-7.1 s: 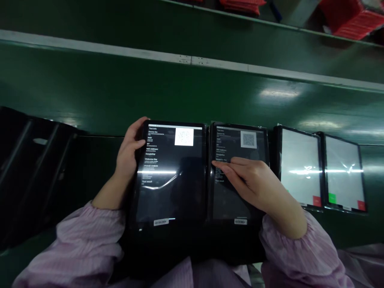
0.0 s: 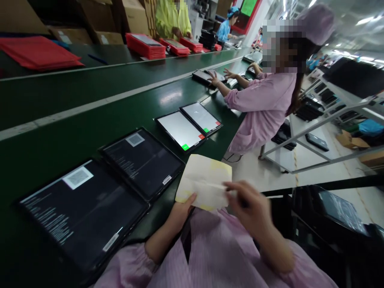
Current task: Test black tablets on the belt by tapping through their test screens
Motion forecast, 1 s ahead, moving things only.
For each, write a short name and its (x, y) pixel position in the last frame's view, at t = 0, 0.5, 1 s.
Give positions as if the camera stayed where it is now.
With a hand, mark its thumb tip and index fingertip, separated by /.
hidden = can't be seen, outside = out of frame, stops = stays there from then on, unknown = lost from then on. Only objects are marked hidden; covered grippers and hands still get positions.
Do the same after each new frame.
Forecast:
yellow sheet of white labels: (204, 183) (198, 177) (190, 177)
blue pen: (242, 200) (228, 189) (229, 198)
left hand: (198, 192)/(193, 180) (189, 190)/(186, 180) (199, 196)/(200, 197)
right hand: (233, 187)/(228, 183) (212, 183)/(211, 178) (217, 192)/(215, 195)

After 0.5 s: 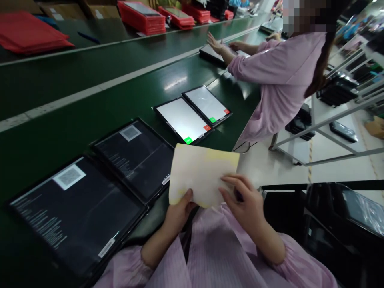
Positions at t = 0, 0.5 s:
yellow sheet of white labels: (203, 176) (193, 177)
blue pen: (238, 194) (239, 206)
left hand: (193, 189)/(190, 177) (203, 201)/(205, 198)
right hand: (220, 186)/(217, 179) (225, 197)/(222, 201)

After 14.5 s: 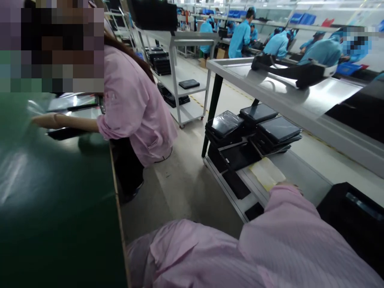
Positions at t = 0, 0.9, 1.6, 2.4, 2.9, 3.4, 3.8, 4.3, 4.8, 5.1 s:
blue pen: hidden (137, 226) outside outside outside outside outside outside outside outside

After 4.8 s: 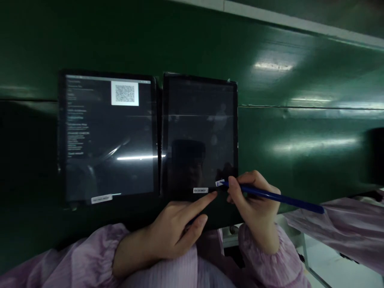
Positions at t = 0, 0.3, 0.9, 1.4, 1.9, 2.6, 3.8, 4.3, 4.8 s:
blue pen: (272, 196) (272, 197) (274, 195) (274, 195) (275, 193) (278, 195) (276, 212) (259, 231) (237, 257)
blue pen cap: hidden hidden hidden hidden hidden hidden (203, 214) (213, 226) hidden
left hand: (203, 212)/(224, 191) (203, 213)/(225, 191) (204, 214)/(224, 191) (206, 214)/(224, 194) (208, 216)/(218, 215) (208, 215)/(217, 221) (207, 215)/(212, 209) (213, 233)/(217, 228) (88, 250)/(149, 247)
right hand: (227, 175)/(233, 190) (226, 174)/(233, 191) (229, 173)/(235, 191) (229, 174)/(234, 190) (229, 173)/(235, 190) (232, 171)/(238, 188) (218, 205)/(233, 221) unknown

